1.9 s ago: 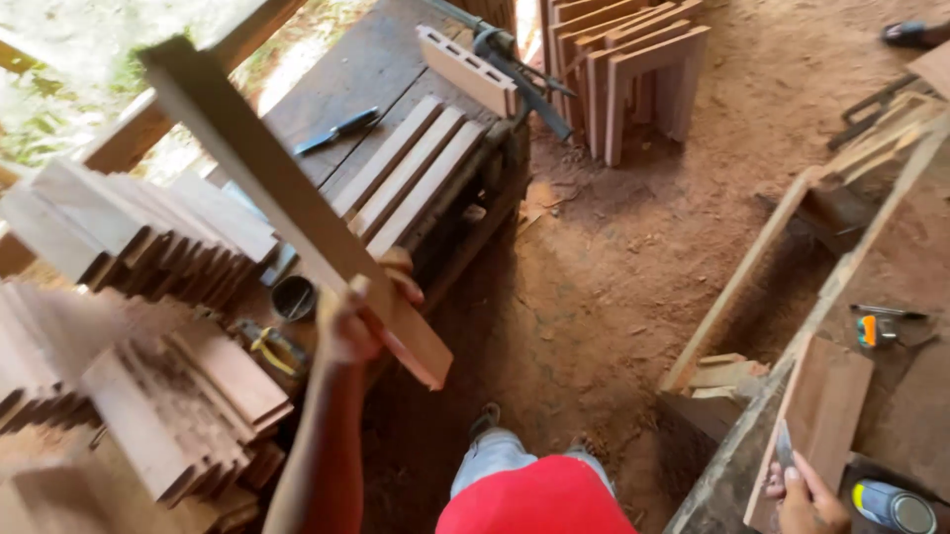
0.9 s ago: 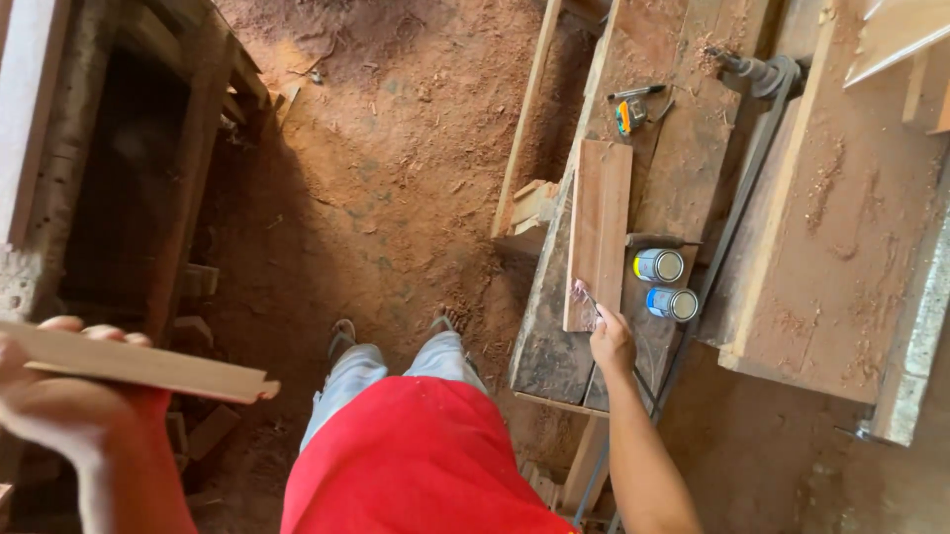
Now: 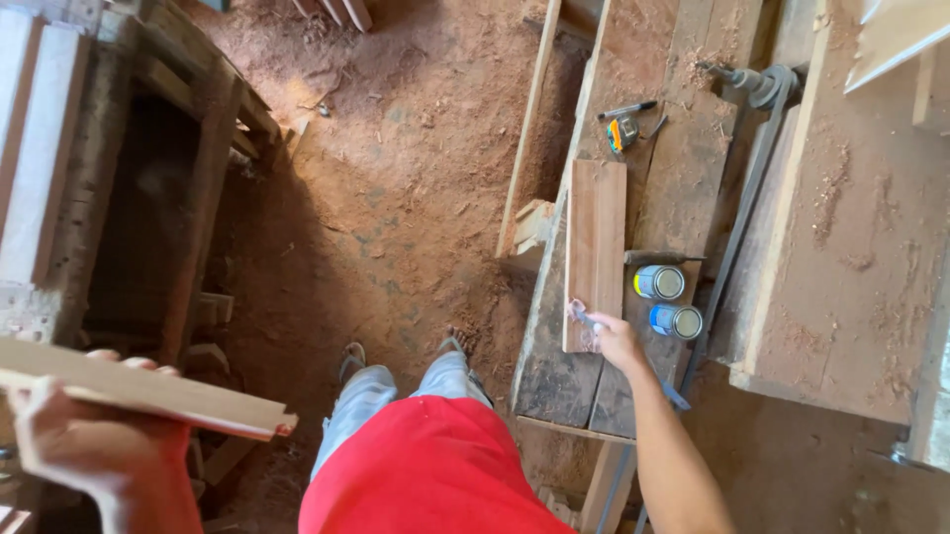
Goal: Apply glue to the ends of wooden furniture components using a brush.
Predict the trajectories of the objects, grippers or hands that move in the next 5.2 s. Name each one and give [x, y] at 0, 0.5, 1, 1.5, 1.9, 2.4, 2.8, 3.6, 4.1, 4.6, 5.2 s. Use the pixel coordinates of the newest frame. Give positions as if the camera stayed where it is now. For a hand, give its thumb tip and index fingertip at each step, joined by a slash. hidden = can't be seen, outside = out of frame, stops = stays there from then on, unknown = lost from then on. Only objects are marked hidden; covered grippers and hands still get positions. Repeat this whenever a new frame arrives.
pale wooden slat with tenon ends: [111, 383] [252, 273] [245, 274] [244, 272] [235, 275] [239, 277] [208, 287] [133, 303] [82, 310] outside [173, 315]
thin dark blade glue applicator: [629, 356] [501, 355] [449, 398] [435, 379] [427, 363] [418, 351] [425, 371] [419, 416] [434, 395] [454, 363] [405, 343]
left hand: [78, 396]/[44, 343] [241, 283]/[227, 228] [207, 271]/[255, 237] [209, 272]/[251, 241] [207, 271]/[196, 247] [216, 274]/[210, 251] [182, 282]/[161, 262] [120, 299]/[155, 274] [94, 318]/[15, 285] [57, 355]/outside [137, 315]/[166, 276]
right hand: [600, 330]/[589, 316] [492, 349]/[471, 330] [409, 419]/[387, 387] [377, 388]/[359, 380] [379, 362]/[373, 357] [365, 360]/[354, 358] [388, 381]/[372, 370] [392, 425]/[358, 410] [381, 403]/[339, 393] [384, 363]/[346, 349] [363, 362]/[335, 356]

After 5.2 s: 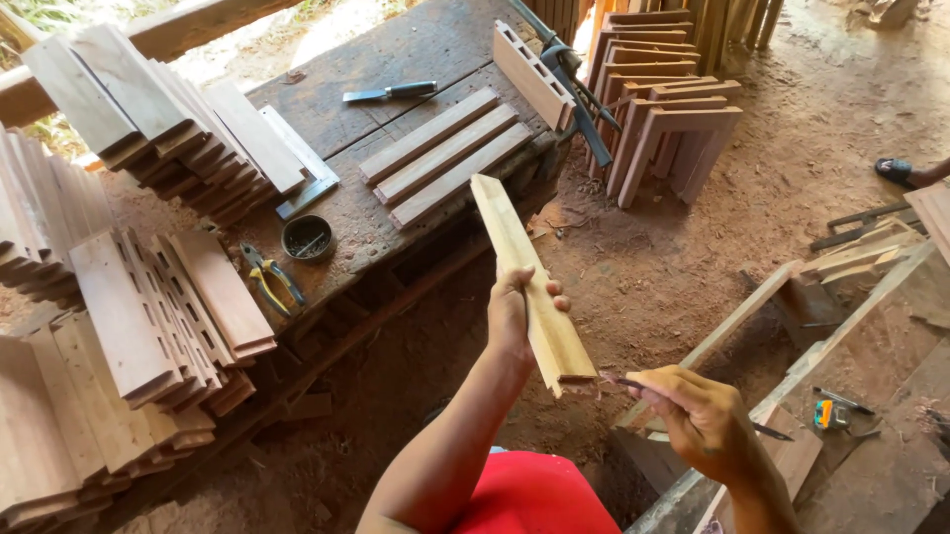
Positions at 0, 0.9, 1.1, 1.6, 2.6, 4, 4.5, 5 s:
pale wooden slat with tenon ends: [530, 282] [504, 245] [523, 264] [542, 276] [530, 285] [560, 288] [565, 291] [554, 284]
thin dark blade glue applicator: [695, 405] [693, 421] [690, 424] [687, 403] [677, 415] [714, 402] [718, 396] [704, 410]
left hand: [531, 270]/[535, 260] [511, 243]/[481, 234] [530, 244]/[529, 253] [552, 272]/[526, 259] [547, 281]/[504, 281] [574, 285]/[537, 261] [582, 291]/[544, 266] [572, 283]/[530, 258]
right hand: [647, 395]/[634, 378] [683, 399]/[671, 374] [686, 404]/[674, 377] [680, 397]/[666, 371] [661, 399]/[656, 384] [666, 393]/[672, 375] [653, 389]/[646, 376] [647, 397]/[642, 377]

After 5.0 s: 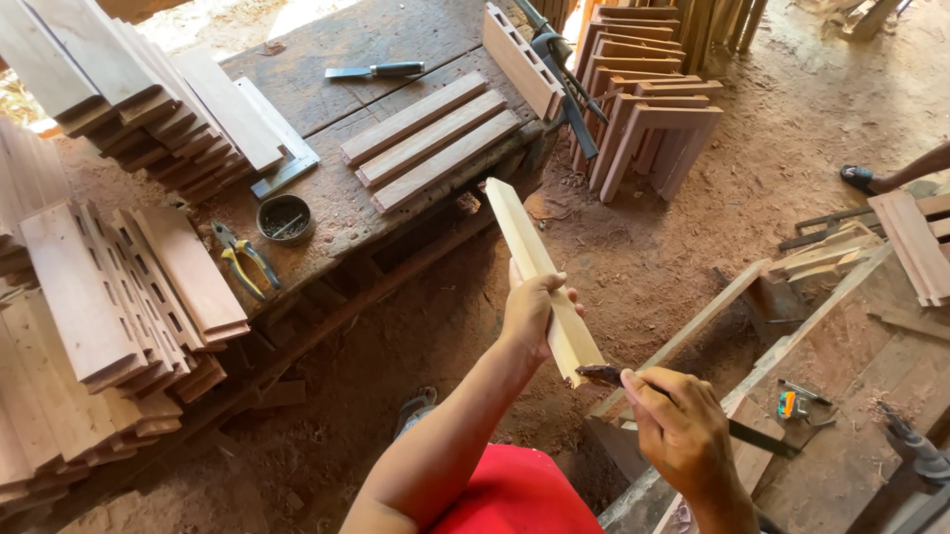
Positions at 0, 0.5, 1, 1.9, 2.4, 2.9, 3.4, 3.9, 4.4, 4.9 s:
pale wooden slat with tenon ends: [542, 280] [542, 278] [565, 289] [541, 266] [491, 266] [456, 239] [420, 205] [424, 204] [472, 241] [492, 232]
thin dark blade glue applicator: [687, 411] [732, 425] [712, 400] [726, 438] [618, 428] [680, 444] [662, 454] [649, 453] [671, 463] [692, 476]
left hand: [560, 280]/[518, 253] [556, 276]/[523, 263] [582, 292]/[541, 255] [553, 272]/[515, 233] [522, 276]/[460, 253] [513, 277]/[436, 239] [527, 285]/[435, 244] [517, 275]/[434, 245] [524, 283]/[448, 239] [534, 289]/[473, 228]
right hand: [631, 396]/[628, 376] [669, 407]/[668, 390] [643, 400]/[633, 385] [679, 420]/[678, 399] [598, 421]/[608, 391] [640, 430]/[636, 399] [618, 426]/[607, 390] [602, 419]/[589, 395] [615, 422]/[620, 397] [631, 427]/[634, 400]

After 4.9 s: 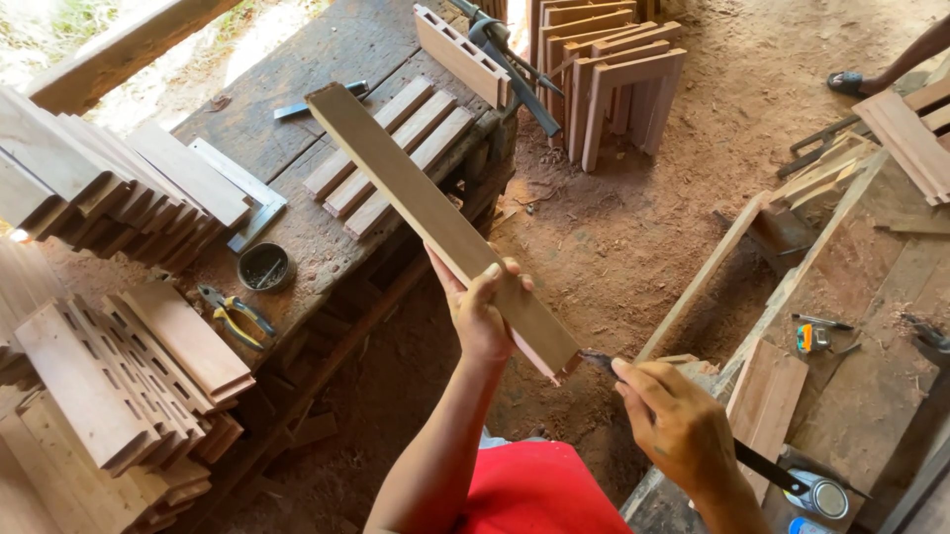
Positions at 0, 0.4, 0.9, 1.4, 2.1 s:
pale wooden slat with tenon ends: [444, 231] [448, 230] [453, 235] [489, 259] [452, 245]
thin dark blade glue applicator: [693, 423] [690, 439] [708, 400] [714, 474] [755, 484]
left hand: [497, 277]/[426, 231] [502, 275]/[430, 228] [499, 273]/[432, 225] [513, 256]/[453, 245] [504, 263]/[505, 252]
right hand: [627, 388]/[622, 361] [618, 407]/[612, 383] [689, 400]/[703, 369] [700, 465]/[700, 447] [740, 452]/[762, 433]

